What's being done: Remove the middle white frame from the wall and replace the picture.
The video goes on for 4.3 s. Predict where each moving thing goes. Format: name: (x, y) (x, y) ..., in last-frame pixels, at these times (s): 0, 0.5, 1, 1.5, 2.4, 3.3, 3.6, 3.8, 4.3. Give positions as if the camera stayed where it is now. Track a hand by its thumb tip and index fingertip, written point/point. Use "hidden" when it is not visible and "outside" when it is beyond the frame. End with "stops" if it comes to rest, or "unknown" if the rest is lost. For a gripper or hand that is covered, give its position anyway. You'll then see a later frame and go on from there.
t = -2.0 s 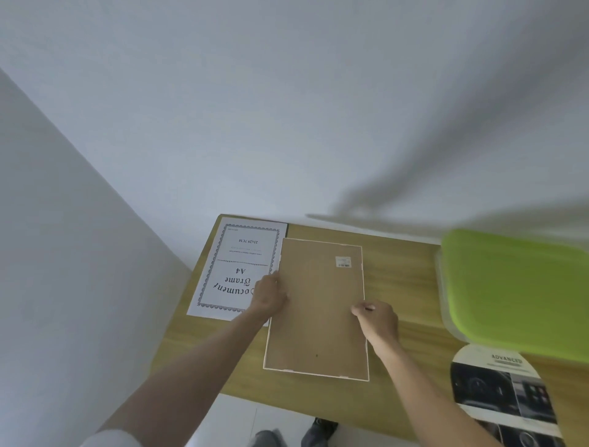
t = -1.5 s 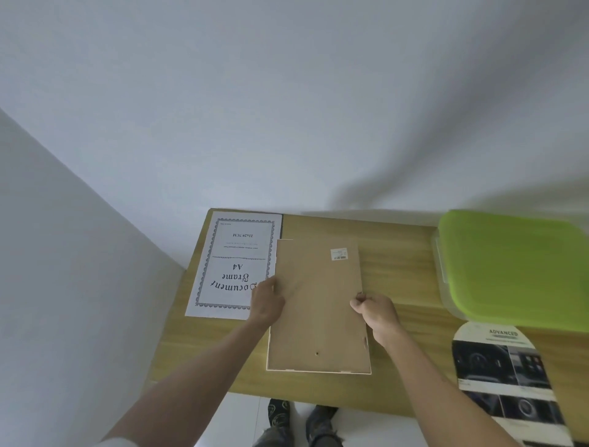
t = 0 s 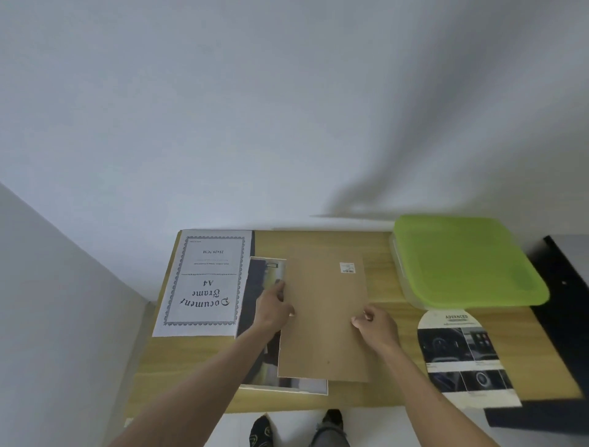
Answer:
large brown backing board: (325, 312) (375, 309) (380, 305) (375, 309) stops
car photo print with person in yellow: (267, 323) (267, 323) (267, 323) (267, 323) (288, 315) (287, 315) (287, 317) (289, 317) (293, 303)
left hand: (291, 313)/(290, 286) (360, 320)/(338, 297) (374, 323)/(350, 301) (326, 303)/(313, 284) (253, 350)/(244, 334) (254, 350)/(245, 334) (256, 350)/(245, 339) (255, 350)/(245, 339) (257, 343)/(244, 335)
right hand: (356, 319)/(362, 315) (399, 317)/(404, 310) (400, 311)/(410, 306) (369, 311)/(367, 306) (314, 351)/(325, 328) (300, 352)/(314, 334) (308, 341)/(315, 327) (314, 336)/(323, 324) (326, 330)/(326, 328)

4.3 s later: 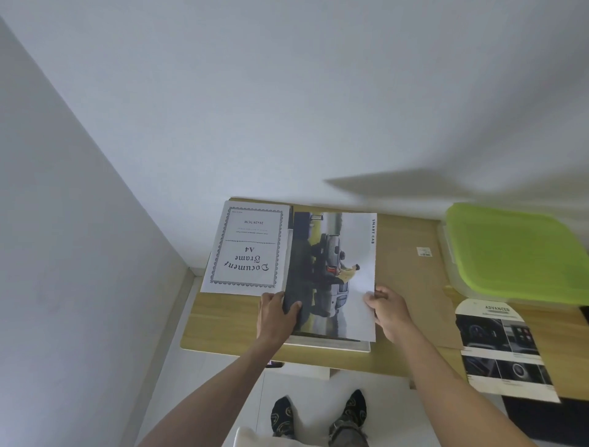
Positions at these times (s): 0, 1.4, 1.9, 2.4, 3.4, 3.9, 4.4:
car photo print with person in yellow: (331, 275) (432, 330) (520, 356) (519, 347) (511, 336) stops
left hand: (298, 302)/(286, 294) (375, 316)/(372, 305) (466, 339)/(467, 326) (503, 356)/(487, 322) (464, 312)/(440, 291) (355, 276)/(337, 260) (248, 286)/(237, 260)
right hand: (365, 299)/(365, 297) (493, 347)/(488, 331) (587, 377)/outside (565, 361)/(570, 338) (505, 331)/(501, 308) (389, 287)/(387, 267) (269, 290)/(269, 269)

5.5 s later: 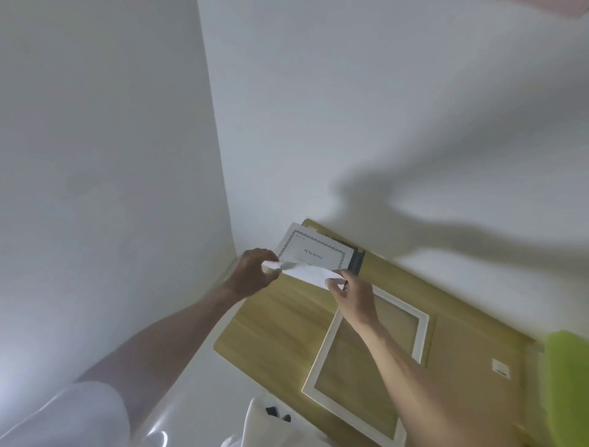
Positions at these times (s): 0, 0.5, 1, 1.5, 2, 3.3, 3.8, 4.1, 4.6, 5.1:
large brown backing board: (471, 398) (471, 398) (471, 398) (471, 398) (471, 398) (471, 398) (471, 398) (473, 407) (468, 402) (399, 360)
"Document Frame A4" paper sheet: (311, 261) (361, 235) (390, 293) (373, 350) (368, 355) (368, 353) (352, 347) stops
left hand: (280, 272)/(275, 265) (322, 228)/(313, 202) (355, 289)/(366, 256) (338, 339)/(349, 314) (345, 348)/(341, 322) (338, 325)/(338, 314) (451, 396)/(440, 371) (462, 409)/(445, 391) (439, 387)/(441, 385) (363, 356)/(368, 323)
right hand: (330, 280)/(330, 276) (398, 251)/(402, 248) (426, 332)/(442, 306) (414, 389)/(424, 367) (406, 389)/(418, 373) (409, 378)/(423, 364) (505, 446)/(527, 440) outside/(531, 444) outside/(516, 436) (429, 416)/(443, 390)

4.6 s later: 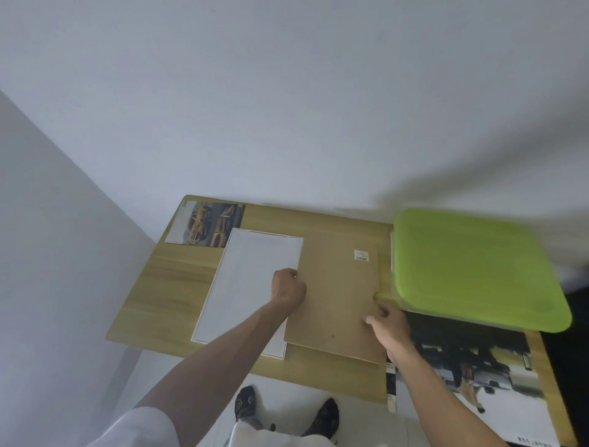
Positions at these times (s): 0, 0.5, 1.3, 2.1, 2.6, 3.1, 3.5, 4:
large white picture frame: (251, 289) (251, 289) (251, 289) (251, 289) (251, 289) (250, 295) (262, 293) (289, 277)
large brown backing board: (337, 294) (271, 283) (253, 290) (254, 292) (254, 292) (251, 295) (262, 293) (290, 277)
left hand: (296, 290)/(303, 288) (226, 291)/(234, 263) (204, 308)/(214, 280) (211, 303)/(232, 245) (213, 304)/(233, 244) (222, 297)/(221, 264) (225, 274)/(226, 268) (254, 250)/(250, 250)
right hand: (366, 318)/(378, 305) (292, 316)/(309, 292) (272, 328)/(288, 302) (273, 327)/(281, 261) (272, 327)/(282, 261) (276, 298)/(289, 295) (297, 287)/(303, 287) (333, 267)/(345, 255)

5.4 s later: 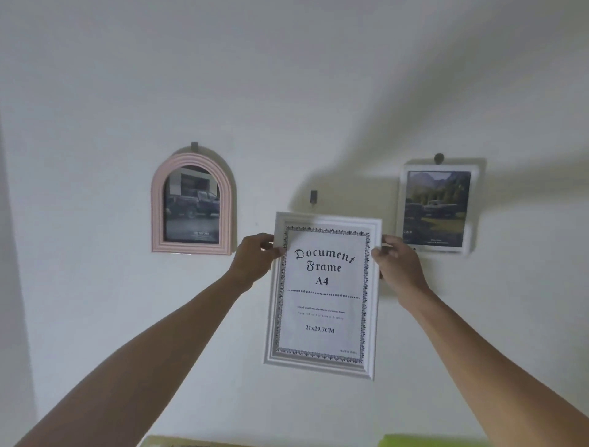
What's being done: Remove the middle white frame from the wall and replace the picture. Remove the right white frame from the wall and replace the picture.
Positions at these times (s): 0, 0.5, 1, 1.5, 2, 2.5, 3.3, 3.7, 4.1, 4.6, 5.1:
large white picture frame: (324, 292) (305, 263) (307, 258) stops
"Document Frame A4" paper sheet: (324, 292) (306, 264) (307, 258) stops
small white frame with truck picture: (436, 208) (436, 208) (436, 208) (436, 208) (436, 208) (430, 210) (423, 224) (382, 302) (322, 384) outside outside
left hand: (281, 251)/(282, 243) (266, 230)/(265, 219) (272, 230)/(271, 216) (273, 229)/(266, 217) (303, 215)/(288, 192) (398, 215)/(382, 204) (403, 231)/(394, 230) (358, 309)/(349, 307) (292, 395)/(286, 394) outside outside
right hand: (375, 251)/(375, 239) (346, 223)/(352, 208) (350, 229)/(355, 216) (351, 227)/(361, 216) (382, 217)/(394, 204) (460, 217)/(480, 206) (463, 242)/(468, 233) (422, 321)/(426, 309) (358, 402)/(360, 386) (264, 437)/(272, 429) outside

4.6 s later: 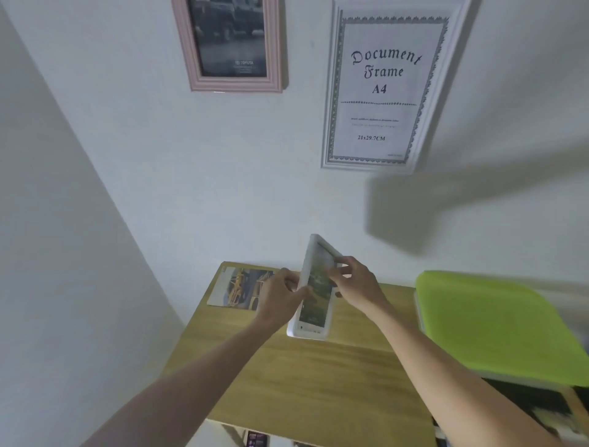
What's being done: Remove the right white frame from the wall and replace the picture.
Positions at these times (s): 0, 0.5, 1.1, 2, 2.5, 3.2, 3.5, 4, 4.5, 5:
small white frame with truck picture: (318, 288) (309, 308) (326, 322) (299, 349) (298, 352) (296, 360) stops
small brown backing board with stand: hidden (309, 308) (326, 322) (299, 347) (297, 348) (295, 348) (295, 347) (328, 335) (371, 329) (383, 329)
left hand: (311, 290)/(301, 287) (311, 298)/(299, 280) (302, 294)/(299, 278) (281, 318)/(278, 312) (285, 321)/(277, 319) (272, 340)/(270, 318) (272, 333)/(275, 311) (308, 330)/(308, 313) (360, 349)/(350, 319) (377, 361)/(361, 329)
right hand: (328, 265)/(333, 261) (336, 284)/(334, 276) (352, 298)/(351, 280) (333, 324)/(326, 318) (320, 341)/(321, 344) (315, 335)/(321, 329) (321, 353)/(332, 331) (340, 349)/(356, 332) (386, 338)/(398, 325) (394, 350)/(402, 333)

